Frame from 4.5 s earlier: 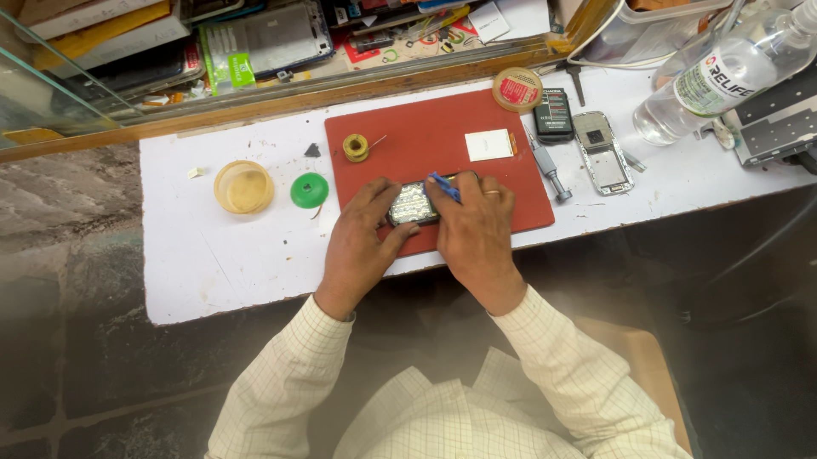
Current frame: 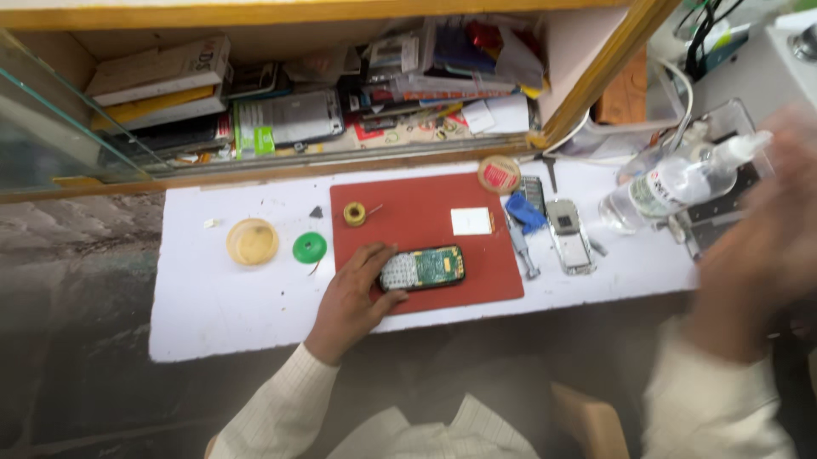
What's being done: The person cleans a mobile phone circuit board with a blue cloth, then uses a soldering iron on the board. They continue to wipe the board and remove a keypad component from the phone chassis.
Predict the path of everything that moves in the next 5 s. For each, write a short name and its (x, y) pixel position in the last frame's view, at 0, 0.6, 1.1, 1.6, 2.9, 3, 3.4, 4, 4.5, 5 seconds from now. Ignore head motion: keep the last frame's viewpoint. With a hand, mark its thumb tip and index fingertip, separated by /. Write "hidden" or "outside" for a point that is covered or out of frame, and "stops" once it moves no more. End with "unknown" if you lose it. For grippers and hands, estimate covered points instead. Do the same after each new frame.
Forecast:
opened phone with green circuit board: (423, 268) (431, 221) (429, 217) (440, 224) (419, 230) (418, 224) (421, 211) (420, 208) (426, 205) (423, 197)
small metal razor blade: (597, 246) (597, 246) (597, 246) (597, 246) hidden hidden hidden hidden (626, 247) (586, 262)
silver phone front housing: (569, 236) (569, 236) (569, 236) (569, 236) (569, 236) (569, 236) (593, 209) (583, 193) stops
left hand: (405, 298)/(393, 250) (420, 247)/(410, 193) (420, 246)/(397, 206) (421, 258)/(386, 219) (395, 232)/(380, 202) (392, 222)/(381, 196) (412, 205)/(402, 176) (418, 206)/(410, 170) (426, 219)/(412, 163) (420, 208)/(407, 175)

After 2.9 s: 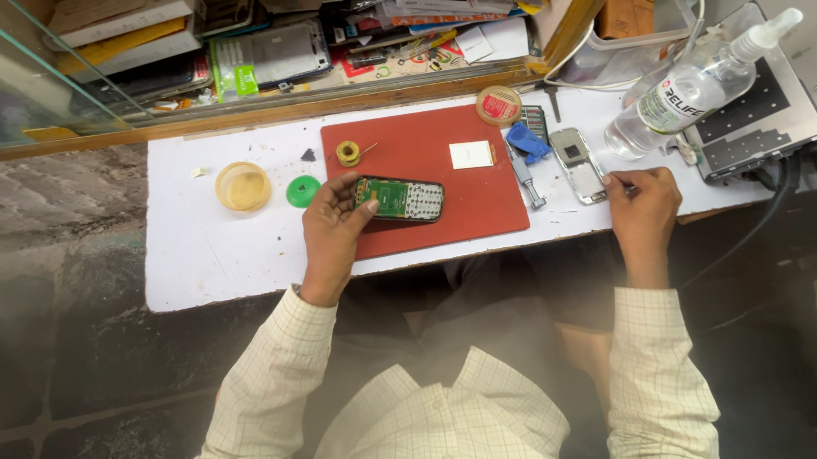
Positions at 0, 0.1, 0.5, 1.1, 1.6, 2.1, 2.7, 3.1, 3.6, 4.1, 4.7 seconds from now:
opened phone with green circuit board: (400, 199) (398, 193) (400, 179) (400, 177) (407, 175) (403, 167) (399, 165) (398, 163) (400, 162) (398, 162) (412, 145)
white phone display panel: (471, 154) (471, 154) (471, 154) (471, 154) (471, 154) (471, 154) (471, 154) (454, 154) (516, 105) (534, 118) (534, 118)
small metal razor blade: hidden hidden hidden hidden (607, 206) (562, 218) hidden hidden hidden hidden hidden
left hand: (375, 201)/(359, 172) (371, 191)/(359, 166) (390, 173)/(380, 143) (398, 175)/(389, 139) (407, 189)/(392, 132) (400, 177)/(386, 144) (394, 175)/(380, 144) (392, 174)/(379, 142) (392, 173)/(380, 141) (394, 172)/(385, 139) (414, 165)/(396, 121)
right hand: (605, 179)/(612, 173) (610, 181)/(615, 176) (573, 196)/(587, 184) (606, 203)/(603, 184) (599, 233)/(617, 215) (582, 222)/(594, 221) (477, 155)/(467, 149) (451, 173)/(474, 156) (522, 115)/(522, 115) (502, 194)/(504, 186) (460, 149)/(445, 132)

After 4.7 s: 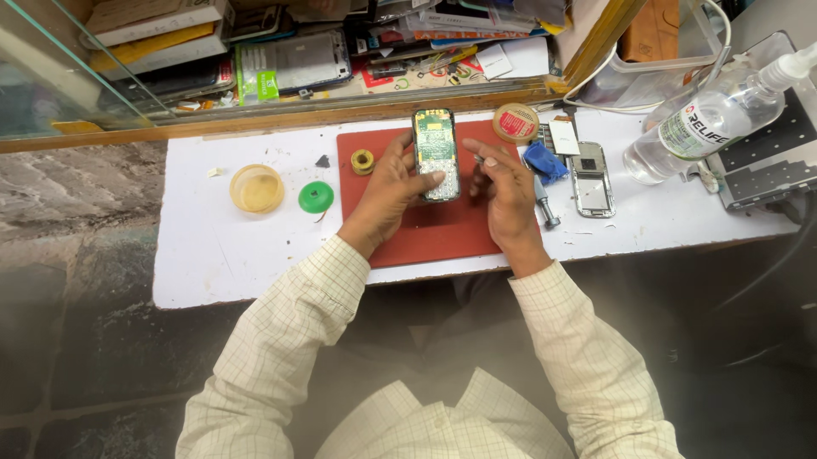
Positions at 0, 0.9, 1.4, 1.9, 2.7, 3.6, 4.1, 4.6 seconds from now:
right hand: (486, 161)/(470, 143) (464, 162)/(466, 153) stops

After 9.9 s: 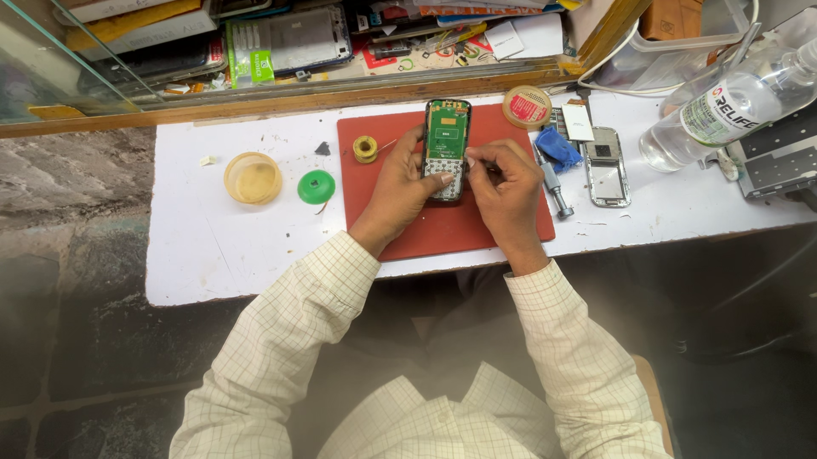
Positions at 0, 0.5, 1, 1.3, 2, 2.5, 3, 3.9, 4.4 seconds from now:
small metal razor blade: (467, 156) (468, 156) (465, 159) (470, 155) (487, 145) (491, 154) (477, 157) (484, 148) hidden
left hand: (449, 177)/(437, 124) (450, 176)/(439, 126) (449, 177)/(437, 125) (450, 174)/(436, 125) (441, 164)/(428, 130) (444, 167)/(429, 129) (449, 169)/(431, 129) (442, 167)/(426, 125) (433, 153)/(421, 124)
right hand: (471, 158)/(469, 154) (471, 158)/(470, 152) (469, 160)/(467, 156) (475, 157)/(474, 147) (499, 150)/(493, 137) (483, 155)/(480, 148) (469, 165)/(463, 155) (475, 161)/(473, 151) (472, 163)/(463, 154)

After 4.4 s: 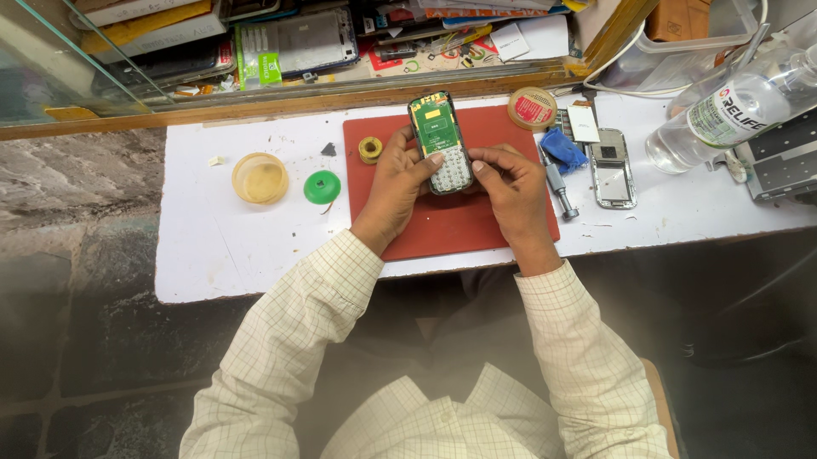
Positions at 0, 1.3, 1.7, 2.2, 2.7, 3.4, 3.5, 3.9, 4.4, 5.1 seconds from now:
opened phone with green circuit board: (440, 143) (444, 176) stops
small metal razor blade: hidden (499, 122) (480, 133) (475, 134) stops
left hand: (438, 154)/(426, 125) (451, 147)/(446, 130) (456, 149)/(455, 131) stops
right hand: (477, 164)/(468, 155) (497, 127)/(502, 102) (484, 136)/(485, 123) (479, 141)/(486, 128) (473, 140)/(478, 129) stops

